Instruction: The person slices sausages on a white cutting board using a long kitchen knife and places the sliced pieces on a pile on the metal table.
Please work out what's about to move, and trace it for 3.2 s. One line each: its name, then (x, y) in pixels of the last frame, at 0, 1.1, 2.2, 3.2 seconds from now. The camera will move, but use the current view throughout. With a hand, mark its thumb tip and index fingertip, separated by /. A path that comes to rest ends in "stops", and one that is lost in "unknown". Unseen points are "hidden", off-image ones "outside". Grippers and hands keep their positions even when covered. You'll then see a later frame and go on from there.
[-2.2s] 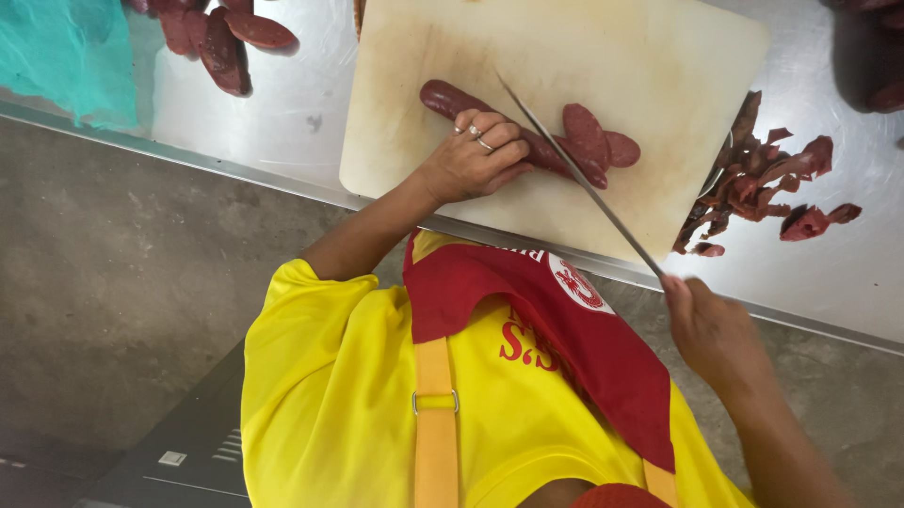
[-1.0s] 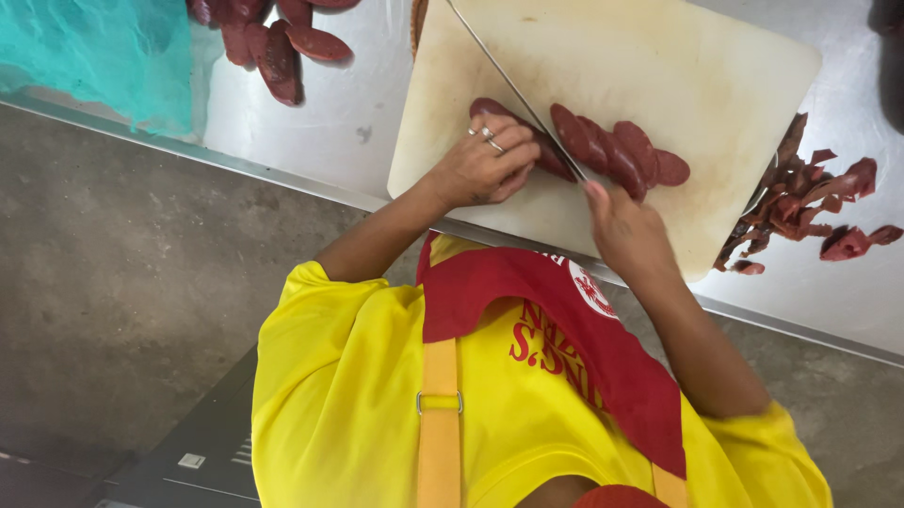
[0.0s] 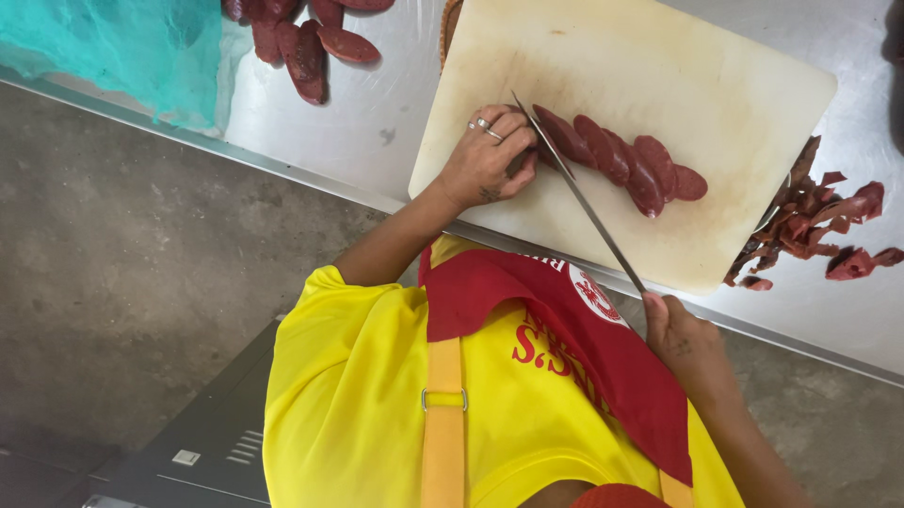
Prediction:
long kitchen knife: (596, 223) (672, 193) (868, 8) outside
dark red sausage: (600, 152) (626, 127) hidden hidden
left hand: (531, 155)/(534, 139) (603, 60)/(580, 13) (642, 172)/(670, 150) outside
right hand: (648, 293)/(655, 306) (697, 254)/(654, 283) (777, 154)/(683, 168) (839, 319)/(761, 291)

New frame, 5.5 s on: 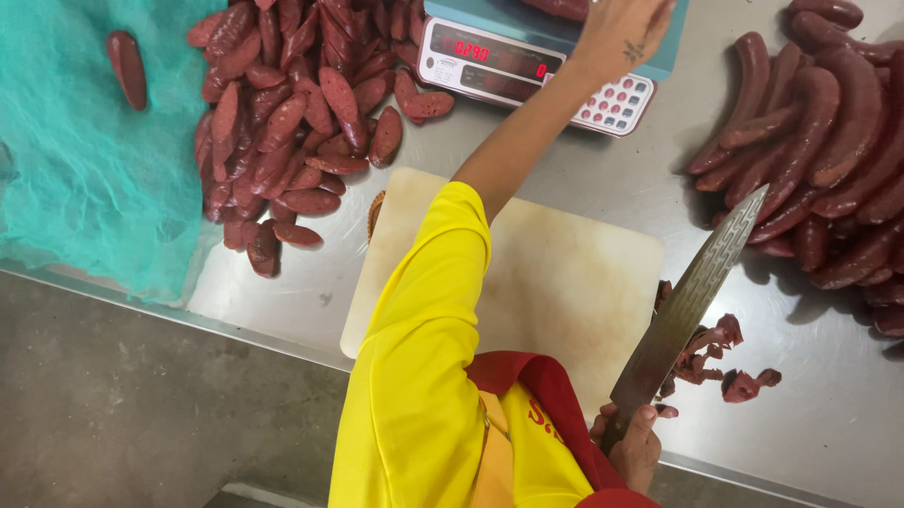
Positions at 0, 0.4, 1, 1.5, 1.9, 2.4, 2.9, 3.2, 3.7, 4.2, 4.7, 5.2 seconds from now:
long kitchen knife: (678, 322) (700, 344) (586, 360) (550, 377) (557, 349) (570, 393) (552, 411) (558, 347) (578, 361) (620, 396) (579, 432) (502, 340)
dark red sausage: (562, 6) (523, 133) (470, 305) (475, 320) (479, 323) (480, 322) (481, 329) (486, 335) (488, 331) (470, 340) (464, 329) (459, 332)
right hand: (660, 406)/(608, 411) (672, 427)/(619, 427) (616, 451)/(593, 465) (558, 459)/(569, 472) (561, 425)/(562, 438) (583, 451)/(554, 478) (557, 491)/outside (553, 434)/(551, 447) (578, 433)/(550, 465) (618, 472)/(586, 498) (637, 499)/outside (563, 406)/(570, 421)

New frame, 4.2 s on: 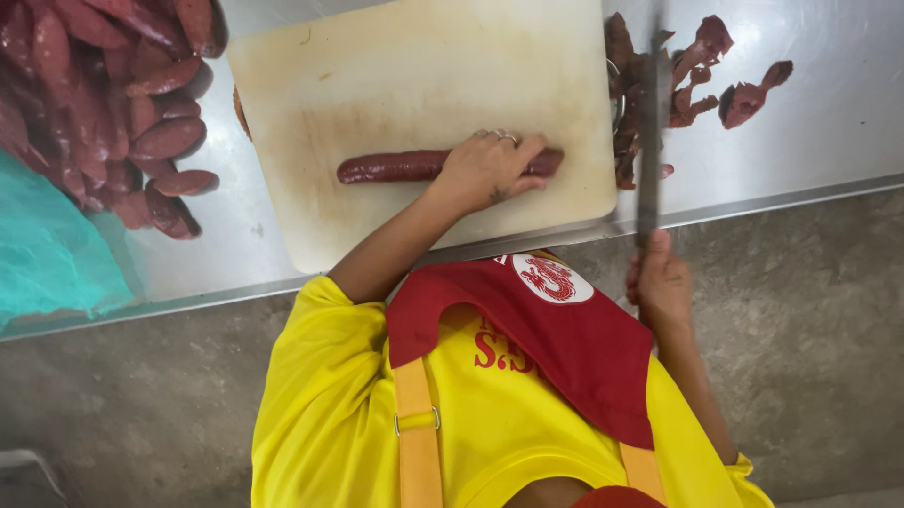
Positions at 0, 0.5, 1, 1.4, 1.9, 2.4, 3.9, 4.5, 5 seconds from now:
long kitchen knife: (651, 148) (611, 207) (493, 146) (628, 224) (550, 173) (463, 134) (483, 144) (431, 125) (489, 155)
dark red sausage: (449, 165) (433, 158) (429, 164) (441, 163) (450, 160) (449, 154) (481, 143) (478, 134) (489, 137)
left hand: (545, 183)/(536, 141) (526, 189)/(516, 175) (524, 192)/(512, 182) (515, 186)/(507, 177) (496, 183)/(483, 169) (494, 181)/(486, 169) (462, 168)/(450, 158) (450, 167)/(441, 155) (442, 167)/(432, 154)
right hand: (661, 232)/(633, 267) (686, 252)/(698, 258) (582, 190)/(597, 202) (703, 262)/(712, 271) (623, 214)/(637, 226) (538, 177)/(555, 183) (555, 176)/(576, 186) (505, 163)/(532, 175) (560, 194)/(590, 204)

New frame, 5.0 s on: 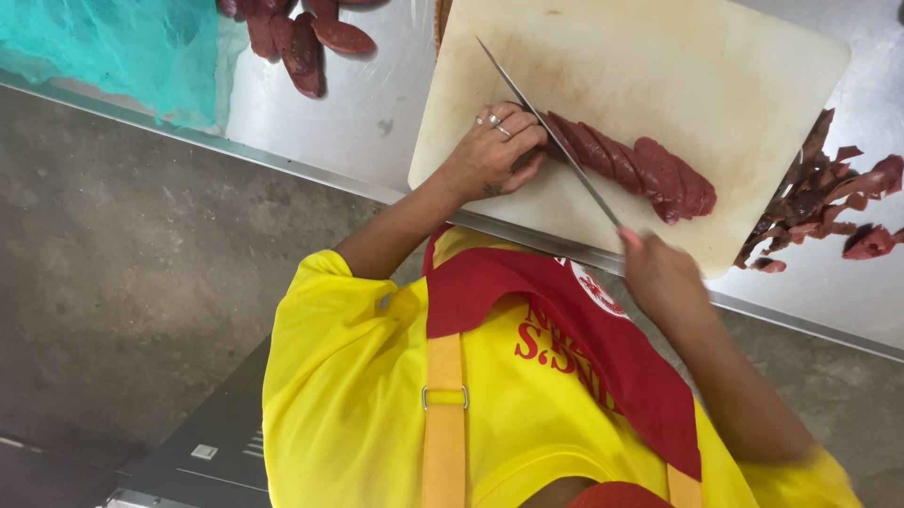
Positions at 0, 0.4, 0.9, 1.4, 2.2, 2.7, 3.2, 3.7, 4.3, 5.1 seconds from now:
long kitchen knife: (576, 167) (600, 202) (508, 110) (710, 214) outside (681, 56) (832, 136) (831, 151) (805, 155) (716, 129)
dark red sausage: (605, 155) (609, 155) (594, 151) (605, 144) outside hidden hidden hidden hidden hidden
dark red sausage: hidden hidden hidden hidden hidden hidden hidden outside outside (511, 41)
left hand: (538, 158)/(541, 142) (522, 151)/(526, 135) (504, 144)/(507, 131) (575, 69)/(569, 38) outside outside outside outside outside (449, 58)/(453, 15)
right hand: (628, 238)/(641, 258) (652, 282)/(663, 286) (567, 179)/(580, 200) (709, 288)/(664, 322) (522, 17)/(505, 96) (686, 144)/(627, 178) (762, 225)/(687, 221) (764, 235)/(692, 227) (743, 240)/(677, 237) (675, 240)/(617, 238)

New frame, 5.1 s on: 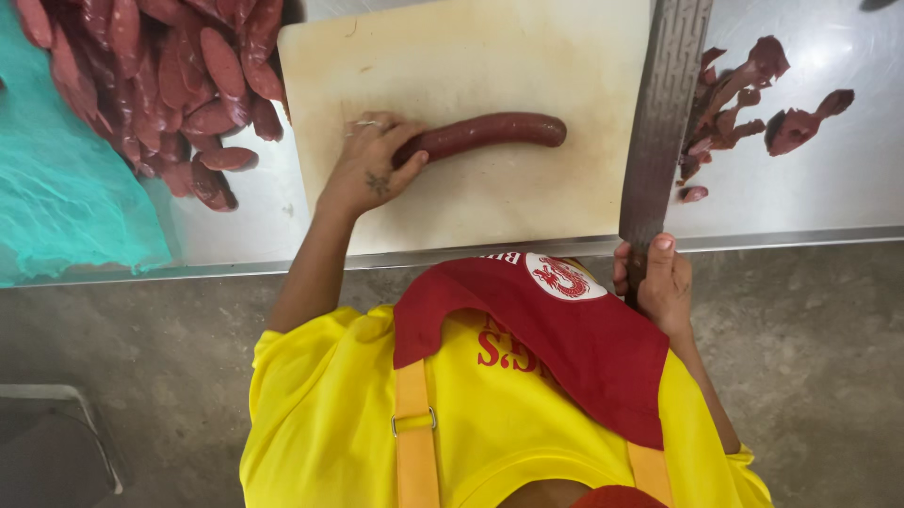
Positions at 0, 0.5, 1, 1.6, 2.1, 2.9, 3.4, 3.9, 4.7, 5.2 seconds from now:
long kitchen knife: (658, 134) (702, 117) (698, 149) (705, 126) (731, 108) (607, 246) (502, 202) (593, 264) (508, 213) (596, 263)
dark red sausage: (466, 134) (491, 21) outside hidden hidden (442, 194) (437, 199) (441, 201) (453, 201) (465, 200)
left hand: (423, 163)/(417, 134) (484, 54)/(470, 6) outside outside unknown
right hand: (673, 233)/(625, 253) (685, 235)/(637, 256) (696, 238)/(644, 261) (705, 228)/(655, 250) (718, 226)/(664, 250) (678, 285)/(688, 290) (573, 239)/(587, 249) (658, 304)/(673, 319) (572, 252)/(587, 264) (662, 302)/(686, 308)

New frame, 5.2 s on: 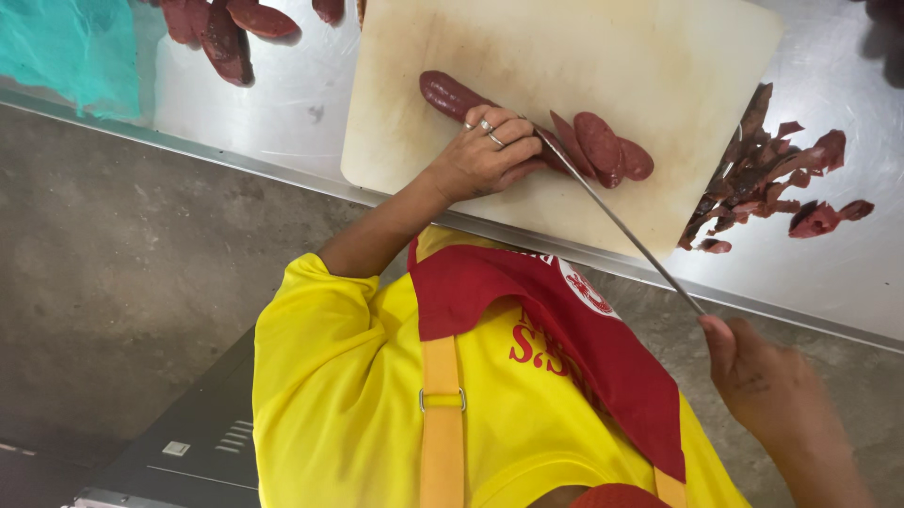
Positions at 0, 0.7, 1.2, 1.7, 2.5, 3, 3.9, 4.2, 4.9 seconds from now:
long kitchen knife: (643, 250) (624, 238) (575, 169) (510, 101) (516, 114) (581, 207) (676, 172) (590, 150) outside
dark red sausage: (534, 137) (540, 137) (550, 138) (554, 129) (567, 137) (567, 136) (548, 115) (549, 72) hidden
left hand: (538, 163)/(536, 147) (526, 157)/(525, 139) (512, 148)/(508, 132) (507, 144)/(505, 130) (484, 130)/(487, 116) (484, 130)/(483, 112) (484, 41)/(478, 18) (566, 94)/(505, 25) outside
right hand: (703, 315)/(715, 322) (681, 303)/(691, 323) (639, 235)/(644, 248) (563, 168)/(574, 184) (576, 178)/(587, 196) (637, 272)/(647, 288) (684, 246)/(644, 285) (632, 202)/(604, 241) outside

